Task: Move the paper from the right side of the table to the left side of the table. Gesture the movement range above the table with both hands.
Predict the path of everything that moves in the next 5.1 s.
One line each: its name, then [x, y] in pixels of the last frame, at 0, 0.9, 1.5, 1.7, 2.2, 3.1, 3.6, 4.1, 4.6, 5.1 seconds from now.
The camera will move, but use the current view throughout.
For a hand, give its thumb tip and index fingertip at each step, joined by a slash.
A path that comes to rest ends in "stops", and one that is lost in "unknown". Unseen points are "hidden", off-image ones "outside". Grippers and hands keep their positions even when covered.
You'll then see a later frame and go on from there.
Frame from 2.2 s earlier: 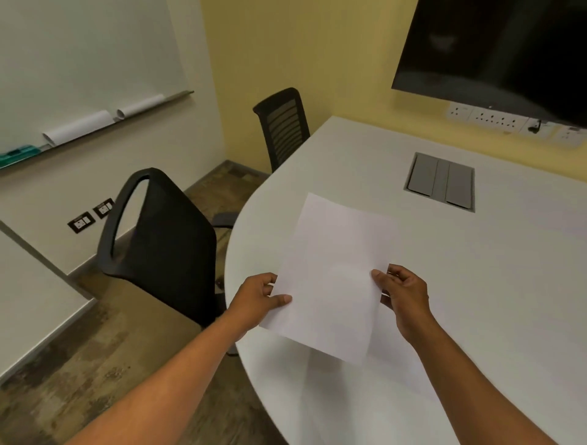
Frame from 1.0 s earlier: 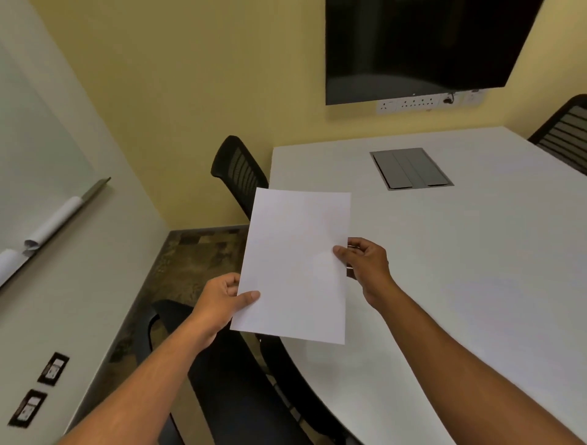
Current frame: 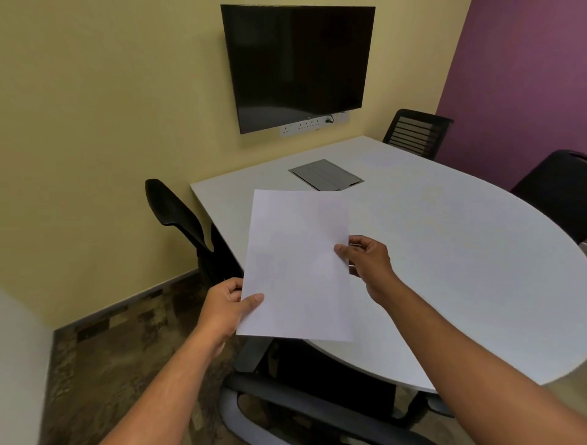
white sheet of paper: [298, 261] [278, 245] [273, 221] [275, 214] [274, 212] [276, 244] stops
left hand: [262, 297]/[256, 288] [215, 238]/[215, 233] [187, 198]/[190, 192] [197, 187]/[200, 183] [213, 180]/[215, 178] [231, 205]/[235, 202] [225, 202]/[240, 198] [226, 203]/[241, 198] [226, 203]/[241, 198] [229, 181]/[243, 176]
right hand: [337, 249]/[339, 244] [276, 218]/[280, 216] [244, 192]/[249, 191] [249, 185]/[255, 185] [255, 178]/[260, 180] [243, 219]/[254, 218] [240, 219]/[250, 219] [237, 224]/[248, 223] [237, 224]/[249, 223] [244, 197]/[256, 194]

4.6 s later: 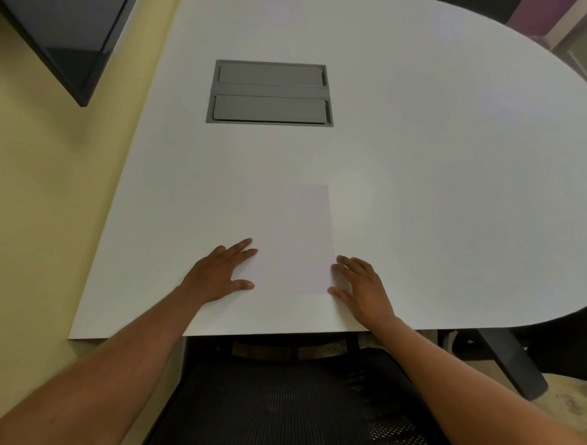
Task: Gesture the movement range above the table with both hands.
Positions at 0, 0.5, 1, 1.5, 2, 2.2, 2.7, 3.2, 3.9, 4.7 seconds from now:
left hand: [256, 282]/[257, 244] [265, 247]/[258, 208] [356, 166]/[345, 92] outside outside outside outside outside outside outside
right hand: [331, 289]/[337, 266] [341, 244]/[347, 218] [420, 181]/[443, 130] outside outside outside outside outside outside outside

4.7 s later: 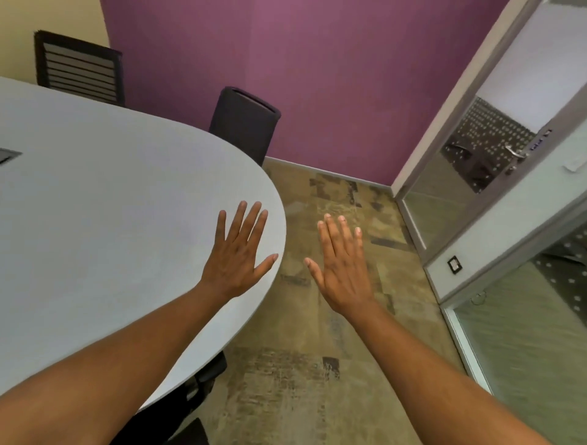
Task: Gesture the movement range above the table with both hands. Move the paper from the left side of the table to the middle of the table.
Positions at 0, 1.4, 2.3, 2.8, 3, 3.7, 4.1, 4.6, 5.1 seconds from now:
white sheet of paper: hidden [187, 210] [187, 210] [187, 210] [184, 210] [181, 212] [181, 211] [181, 207] [181, 188]
left hand: [275, 254]/[262, 210] [221, 210]/[195, 195] [181, 235]/[169, 236] [178, 231]/[170, 237] [185, 234]/[172, 238] [192, 234]/[171, 235] [192, 233]/[172, 232] [189, 226]/[170, 233] [176, 189]/[160, 205]
right hand: [309, 256]/[326, 222] [242, 197]/[232, 177] [200, 201]/[193, 195] [205, 206]/[196, 200] [202, 202]/[195, 197] [174, 203]/[152, 188] [174, 204]/[151, 188] [164, 194]/[157, 195] [169, 171]/[159, 177]

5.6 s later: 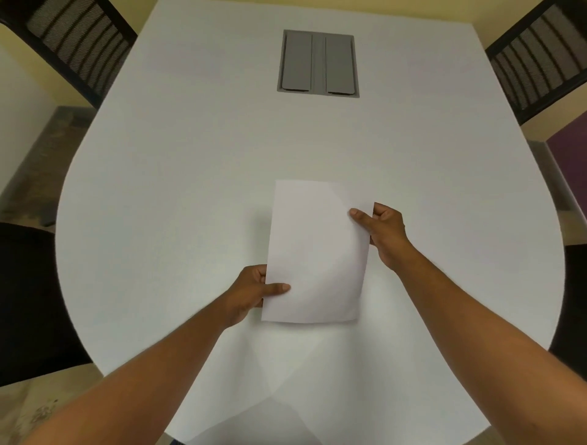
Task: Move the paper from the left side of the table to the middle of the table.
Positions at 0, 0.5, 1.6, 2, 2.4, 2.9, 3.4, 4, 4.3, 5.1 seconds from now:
white sheet of paper: [317, 251] [262, 266] [99, 226] [92, 219] [58, 227] [71, 220] [103, 230] [133, 227] [130, 226] [151, 219]
left hand: [291, 286]/[291, 273] [210, 308]/[210, 299] outside/[11, 243] outside/[14, 225] outside outside/[17, 212] [41, 220]/[61, 208] [84, 219]/[97, 206] [74, 220]/[109, 207] [96, 212]/[133, 197]
right hand: [351, 210]/[352, 208] [297, 220]/[300, 214] [128, 193]/[145, 188] [116, 189]/[132, 190] [45, 247]/[73, 240] [44, 262]/[71, 251] [82, 262]/[103, 262] [105, 271]/[119, 266] [104, 266]/[119, 267] [111, 261]/[146, 257]

